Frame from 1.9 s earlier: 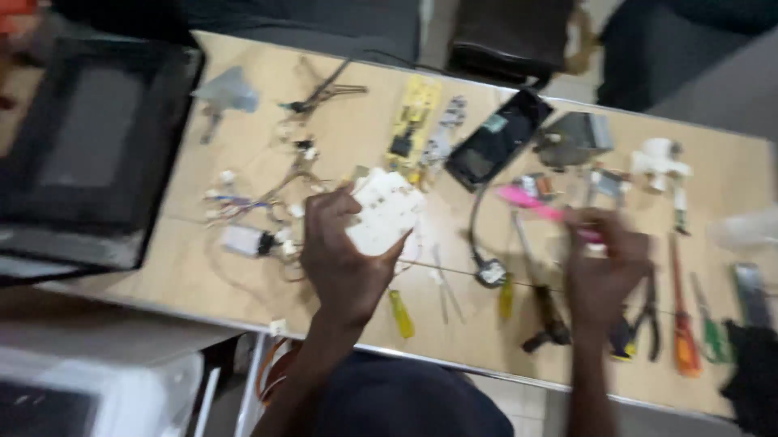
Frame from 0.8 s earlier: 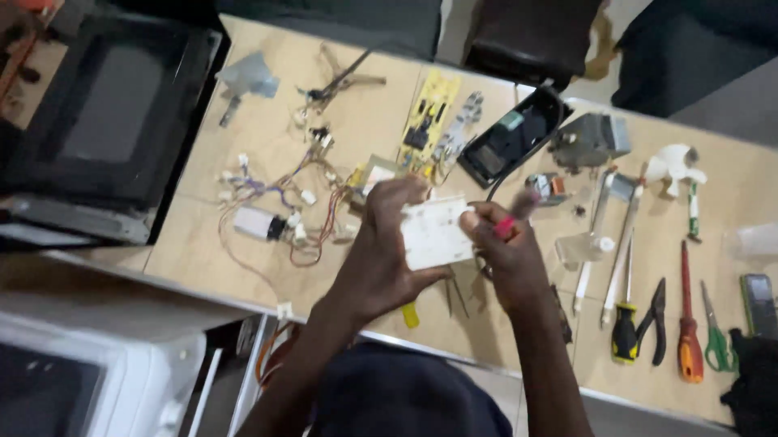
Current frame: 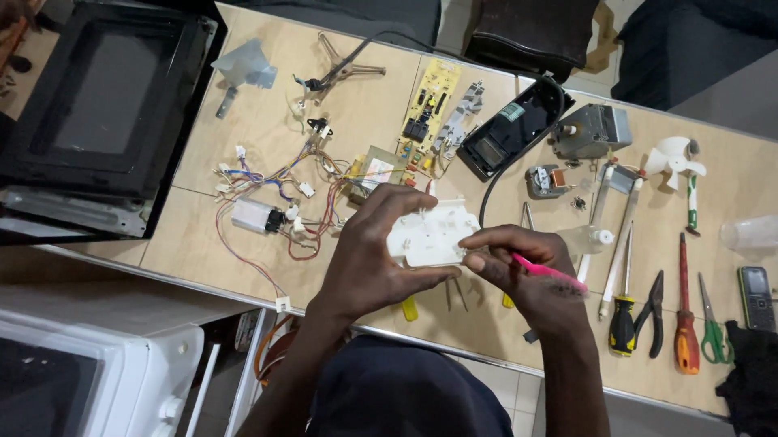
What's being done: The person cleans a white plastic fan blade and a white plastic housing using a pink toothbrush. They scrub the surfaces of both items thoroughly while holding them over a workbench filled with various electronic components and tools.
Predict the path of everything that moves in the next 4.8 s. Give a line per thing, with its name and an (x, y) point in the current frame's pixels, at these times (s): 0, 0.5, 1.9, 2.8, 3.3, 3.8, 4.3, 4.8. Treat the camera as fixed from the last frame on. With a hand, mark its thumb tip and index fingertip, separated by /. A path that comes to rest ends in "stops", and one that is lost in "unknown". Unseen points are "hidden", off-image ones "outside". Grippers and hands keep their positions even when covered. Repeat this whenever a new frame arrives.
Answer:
white plastic housing: (434, 235) (442, 233) (440, 213) (452, 239) (438, 217) (409, 193) (424, 184) (448, 214)
pink toothbrush: (541, 268) (550, 236) (478, 251) (468, 236) (519, 193) (463, 235) (456, 219) (478, 215)
left hand: (452, 274)/(434, 202) (461, 285)/(433, 185) (458, 252)/(425, 185) (446, 283)/(449, 206) (438, 261)/(426, 188) (431, 216)/(374, 167) (444, 226)/(395, 167) (454, 246)/(422, 179)
right hand: (466, 265)/(464, 243) (489, 219)/(476, 233) (492, 249)/(491, 248) (487, 227)/(497, 222) (535, 197)/(542, 194) (475, 236)/(480, 246) (474, 211)/(481, 221) (494, 198)/(510, 207)

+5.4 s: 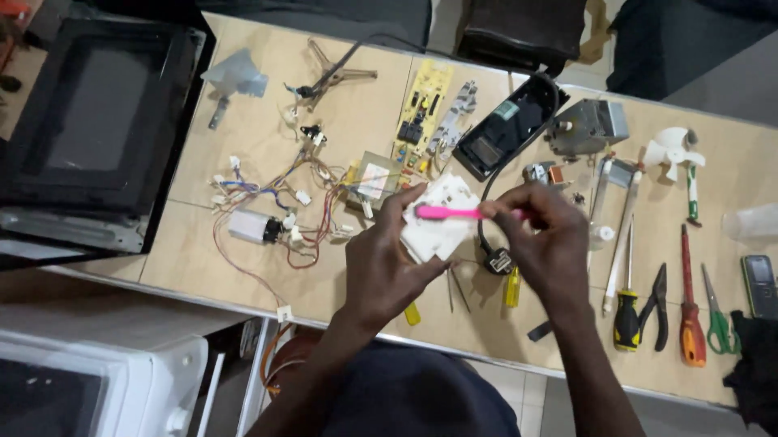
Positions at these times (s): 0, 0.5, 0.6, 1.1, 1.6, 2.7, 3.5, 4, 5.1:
white plastic housing: (440, 218) (438, 229) (434, 238) (432, 224) (429, 199) (430, 201) (423, 209) (419, 211) (448, 201)
pink toothbrush: (470, 214) (449, 214) (461, 221) (449, 228) (455, 206) (460, 208) (539, 160) (490, 176) (562, 261)
left hand: (449, 258)/(417, 179) (437, 279)/(436, 202) (434, 273)/(427, 196) (436, 261)/(423, 185) (437, 249)/(423, 175) (435, 242)/(418, 174) (436, 251)/(409, 178) (437, 251)/(408, 177) (460, 233)/(485, 187)
right hand: (477, 203)/(491, 211) (460, 211)/(472, 212) (474, 210)/(483, 211) (453, 217)/(464, 217) (464, 207)/(465, 202) (468, 188)/(478, 187) (540, 149)/(548, 153) (498, 160)/(512, 171) (574, 260)/(572, 268)

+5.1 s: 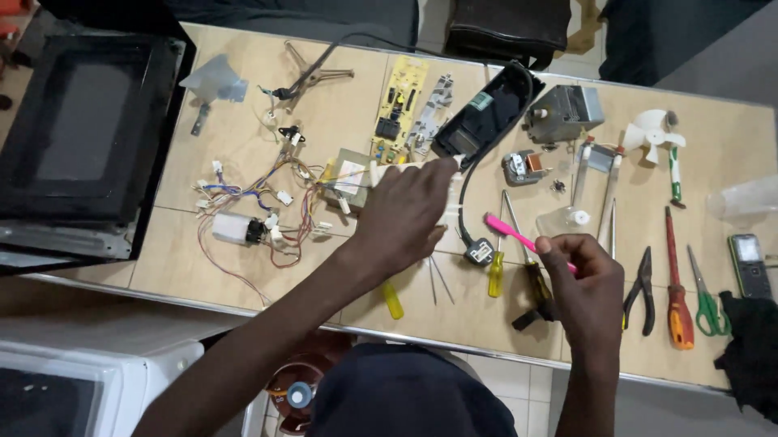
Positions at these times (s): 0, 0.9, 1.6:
white plastic housing: (417, 192) (450, 187) (387, 203)
pink toothbrush: (530, 244) (580, 260) (452, 247)
left hand: (432, 223)/(451, 176) (457, 221)/(446, 160) (420, 270)/(375, 171)
right hand: (540, 243)/(541, 251) (586, 278)/(587, 267) (463, 253)/(465, 240)

